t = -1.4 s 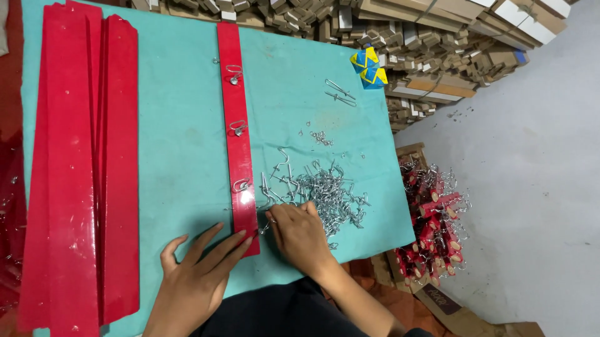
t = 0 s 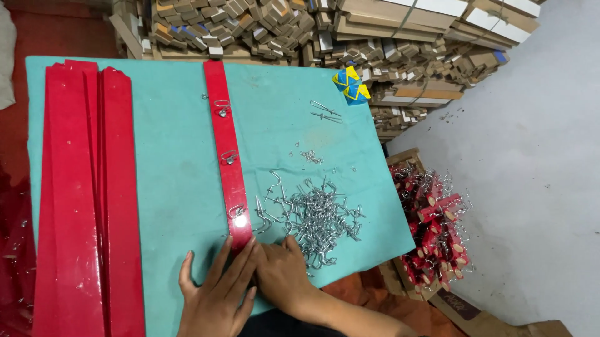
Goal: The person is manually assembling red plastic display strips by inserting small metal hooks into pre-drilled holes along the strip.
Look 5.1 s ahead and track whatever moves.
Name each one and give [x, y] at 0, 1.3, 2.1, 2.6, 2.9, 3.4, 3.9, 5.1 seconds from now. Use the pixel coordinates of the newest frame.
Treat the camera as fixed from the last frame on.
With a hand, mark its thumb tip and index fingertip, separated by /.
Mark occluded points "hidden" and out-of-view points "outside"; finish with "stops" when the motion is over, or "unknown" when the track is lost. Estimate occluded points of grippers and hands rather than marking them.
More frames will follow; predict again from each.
red display strip: [231, 168] [232, 164] [233, 167] [232, 164] [230, 159] [233, 166] [226, 168] [498, 223]
metal hook: hidden [262, 89] [232, 70] [224, 65] [223, 69] [218, 65] [205, 66] [554, 202]
left hand: [254, 285]/[258, 250] [254, 172]/[253, 148] [262, 186]/[252, 167] [262, 182]/[253, 167] [263, 179]/[251, 146] [247, 245]/[211, 219] [250, 249]/[214, 213] [449, 243]/[441, 218]
right hand: [259, 255]/[258, 257] [256, 93]/[268, 81] [232, 64]/[233, 69] [230, 64]/[228, 70] [231, 71]/[224, 74] [246, 130]/[249, 137] [210, 158]/[235, 160] [493, 221]/[486, 223]

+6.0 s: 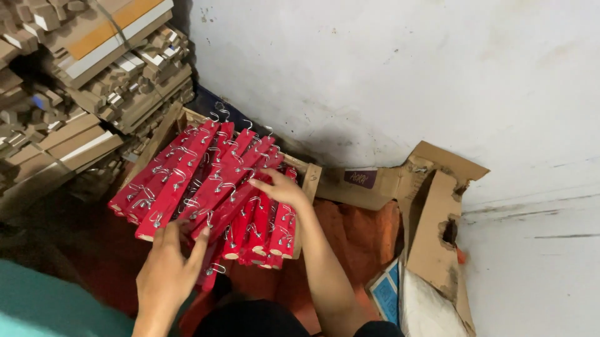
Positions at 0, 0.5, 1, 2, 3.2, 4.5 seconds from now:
red display strip: [223, 194] [202, 198] hidden hidden hidden hidden
left hand: [205, 229]/[190, 228] [173, 280]/[162, 258] outside outside outside outside
right hand: [250, 180]/[261, 170] [211, 211]/[207, 203] outside outside outside outside

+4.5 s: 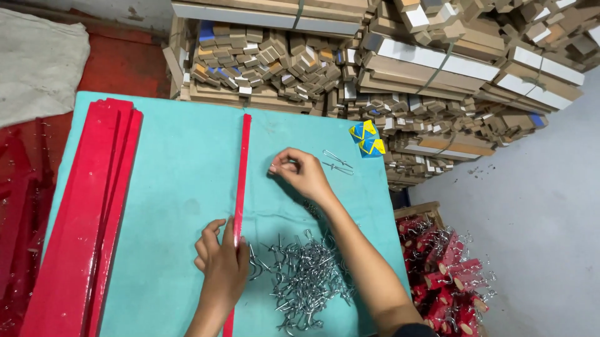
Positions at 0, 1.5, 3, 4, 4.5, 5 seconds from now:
small screw eye: [271, 170] [254, 150] [247, 154] stops
right hand: [272, 170]/[274, 166] [255, 149]/[260, 152] [249, 150]/[258, 160] [248, 156]/[256, 154] [248, 157]/[255, 155] [252, 155]/[248, 152]

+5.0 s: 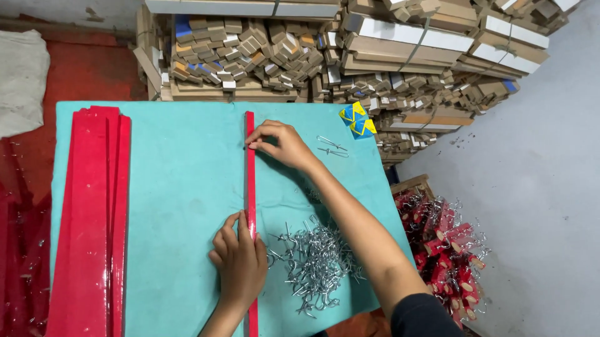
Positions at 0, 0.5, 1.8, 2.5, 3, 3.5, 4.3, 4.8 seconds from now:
small screw eye: [247, 147] [246, 144] [244, 132] [248, 136] [249, 136] hidden hidden hidden
small screw eye: hidden hidden [302, 181] [254, 273] [256, 277] [251, 281] [246, 275] [245, 279]
left hand: [258, 239]/[244, 215] [257, 239]/[244, 213] [253, 226]/[244, 205] [269, 311]/[244, 258] [266, 313]/[244, 259] [264, 314]/[242, 260] [261, 301]/[241, 253] [242, 268]/[240, 253]
right hand: [251, 145]/[247, 144] [250, 147]/[249, 142] [305, 184]/[302, 182] [262, 274]/[260, 271] [260, 281]/[265, 280] [255, 283]/[261, 291] [246, 278]/[259, 279] [242, 279]/[255, 275]

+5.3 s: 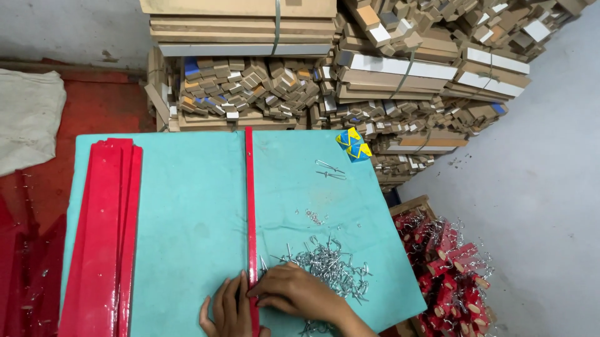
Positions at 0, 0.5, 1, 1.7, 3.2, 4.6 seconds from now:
red display strip: [251, 229] [252, 229] [251, 230] [251, 228] [245, 227] [238, 233]
small screw eye: [249, 295] [252, 294] [251, 296] [250, 293] hidden [221, 298]
left hand: [270, 323]/[242, 275] [244, 292]/[244, 272] [263, 335]/[242, 275] [259, 329]/[245, 276] [254, 323]/[229, 278] [228, 218]/[227, 192]
right hand: [258, 305]/[250, 295] [250, 291]/[263, 297] [252, 294]/[255, 294] [253, 294]/[252, 291] [290, 275]/[287, 254] [292, 273]/[278, 266]

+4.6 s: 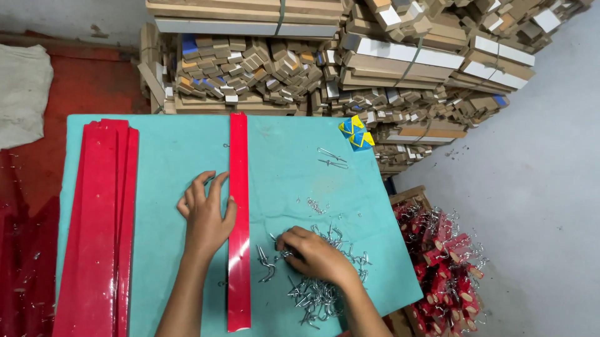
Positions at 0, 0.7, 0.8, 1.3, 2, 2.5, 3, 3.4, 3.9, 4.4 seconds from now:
small bunch of metal hooks: [283, 251] [284, 215] [285, 232] stops
metal hook: hidden hidden hidden [288, 218] [251, 205] [247, 195] [250, 200] stops
left hand: [229, 202]/[227, 176] [234, 201]/[240, 182] [239, 205]/[246, 186] [260, 219]/[264, 203] [259, 215]/[257, 202] [240, 198]/[245, 194] [231, 206]/[215, 177] stops
right hand: [294, 258]/[280, 250] [295, 202]/[283, 202] [292, 198]/[281, 198] [291, 225]/[286, 218] [269, 190]/[267, 186] [251, 197]/[251, 187] [254, 200]/[253, 201] stops

